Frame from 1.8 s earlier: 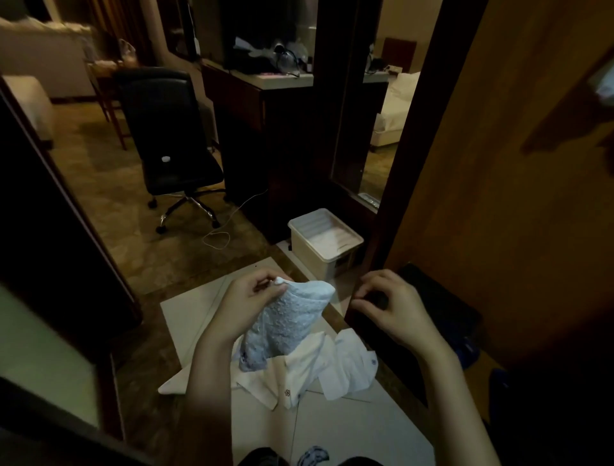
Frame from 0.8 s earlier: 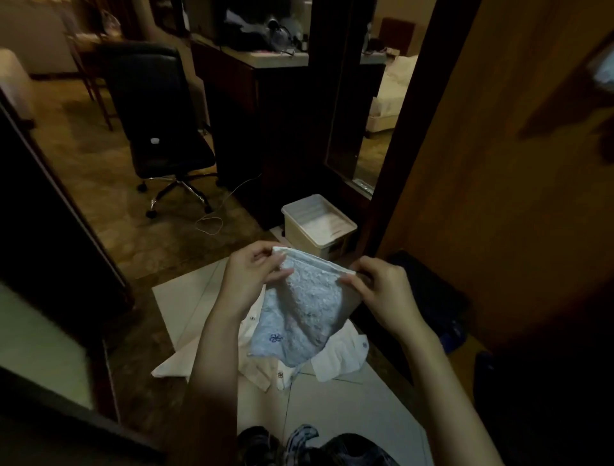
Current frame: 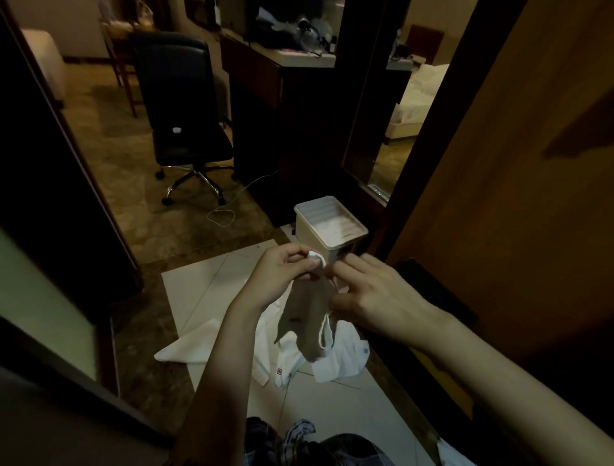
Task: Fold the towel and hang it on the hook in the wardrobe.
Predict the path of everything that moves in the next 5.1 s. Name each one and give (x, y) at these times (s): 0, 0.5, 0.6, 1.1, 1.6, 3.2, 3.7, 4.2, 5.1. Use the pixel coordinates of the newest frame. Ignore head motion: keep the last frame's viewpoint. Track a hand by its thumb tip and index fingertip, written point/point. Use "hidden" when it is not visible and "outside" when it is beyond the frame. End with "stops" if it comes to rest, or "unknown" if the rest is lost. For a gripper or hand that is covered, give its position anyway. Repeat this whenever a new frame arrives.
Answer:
small white terry towel: (307, 309) (320, 316) (329, 311) (330, 321) (344, 299) hidden (318, 287) (352, 266) (342, 314)
left hand: (314, 260)/(321, 257) (329, 261)/(336, 253) (331, 257)/(338, 252) (339, 269)/(343, 252) (337, 267)/(342, 249) unknown
right hand: (336, 312)/(331, 304) (345, 271)/(356, 276) (347, 272)/(361, 277) (355, 269)/(369, 271) (362, 262)/(375, 221) unknown

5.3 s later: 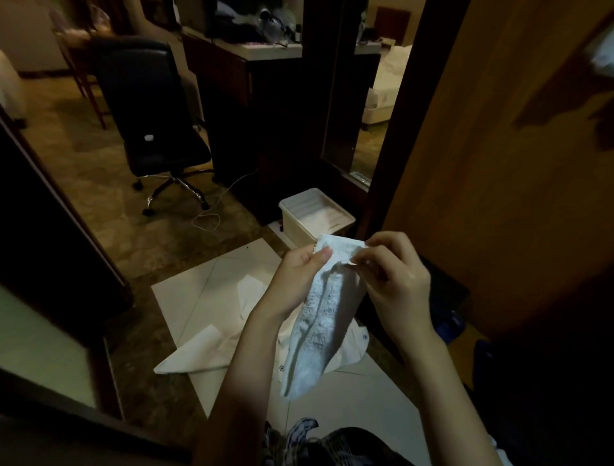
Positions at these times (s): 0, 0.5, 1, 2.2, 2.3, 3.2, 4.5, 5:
small white terry towel: (324, 312) (337, 300) (340, 296) (341, 311) (343, 309) (345, 303) (381, 239) (422, 199)
left hand: (329, 246)/(343, 256) (344, 244)/(359, 252) (347, 241)/(364, 250) (348, 250)/(373, 256) (350, 248)/(377, 256) (373, 289)/(361, 253) (344, 298)/(353, 262) (358, 241)/(363, 215)
right hand: (359, 255)/(360, 256) (360, 247)/(363, 247) (360, 251)/(364, 244) (353, 264)/(360, 264) (356, 258)/(359, 258) (369, 243)/(379, 241) (404, 181)/(418, 193) (497, 151)/(492, 155)

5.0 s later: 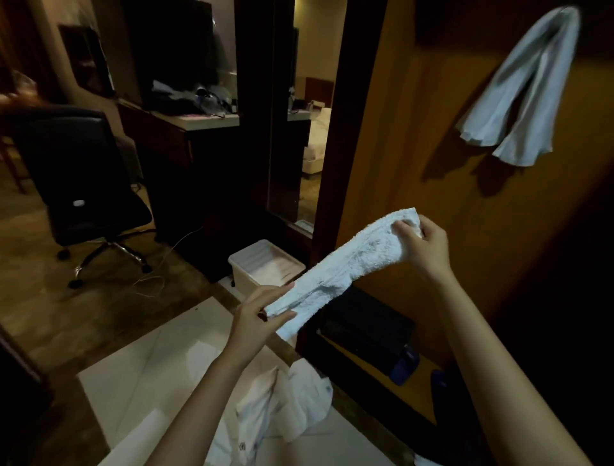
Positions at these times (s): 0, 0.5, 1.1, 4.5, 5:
small white terry towel: (343, 267) (343, 255) (374, 225) (552, 32) (550, 33)
left hand: (294, 311)/(295, 287) (277, 268)/(278, 279) (300, 224)/(294, 223) (520, 70)/(521, 66) (469, 142)/(473, 143)
right hand: (394, 223)/(392, 226) (403, 217)/(401, 221) (435, 208)/(431, 212) (533, 70)/(530, 81) (483, 137)/(478, 137)

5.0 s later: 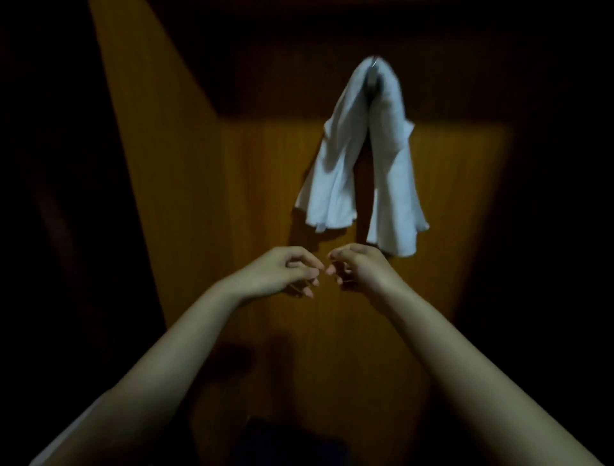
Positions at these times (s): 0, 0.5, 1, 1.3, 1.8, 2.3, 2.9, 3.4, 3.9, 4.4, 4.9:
left hand: (315, 271)/(323, 271) outside unknown
right hand: (336, 254)/(328, 259) outside outside outside outside outside outside unknown

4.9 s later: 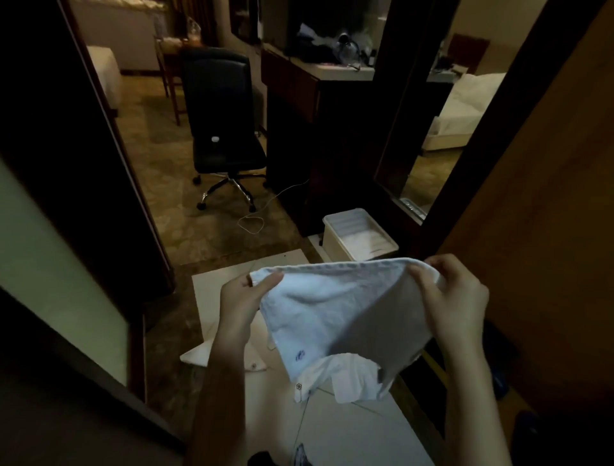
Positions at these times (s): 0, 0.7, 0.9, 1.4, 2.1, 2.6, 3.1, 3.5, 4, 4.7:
white towel with blue flower: (350, 312) (372, 301) (364, 308) (376, 332) (358, 334) (337, 328) (347, 311) (326, 333) (347, 344) (372, 336)
left hand: (279, 273)/(277, 273) (366, 261)/(377, 264) (362, 257)/(376, 256) (383, 269)/(411, 263) (369, 264)/(387, 268) (323, 259)/(333, 270) (319, 261)/(325, 267) (319, 264)/(325, 270) (344, 287)/(351, 296) (366, 275)/(377, 278)
right hand: (415, 261)/(418, 265) (386, 297)/(370, 275) (381, 284)/(373, 269) (384, 267)/(392, 269) (374, 269)/(380, 282) (376, 318)/(385, 314) (392, 294)/(389, 286) (368, 342)/(345, 325) (373, 357)/(367, 344) (379, 300)/(396, 298)

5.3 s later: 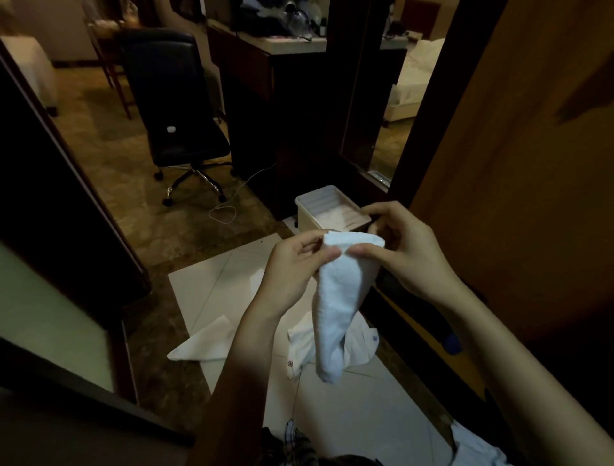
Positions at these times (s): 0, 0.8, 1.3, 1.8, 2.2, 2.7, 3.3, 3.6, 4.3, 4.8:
white towel with blue flower: (342, 293) (344, 309) (319, 268) (280, 279) (288, 280) (287, 275) (289, 276) (304, 252) (430, 155) outside
left hand: (335, 251)/(341, 230) (354, 286)/(358, 249) (304, 227)/(308, 222) (225, 241)/(229, 243) (230, 245)/(230, 249) (238, 240)/(247, 238) (227, 241)/(239, 244) (242, 234)/(234, 226) (338, 163)/(358, 148) (520, 45)/(556, 32)
right hand: (348, 246)/(358, 215) (358, 204)/(344, 212) (343, 243)/(309, 253) (320, 313)/(305, 293) (343, 307)/(341, 289) (374, 309)/(363, 314) (342, 325)/(350, 298) (370, 271)/(370, 257) (539, 200)/(525, 160) outside

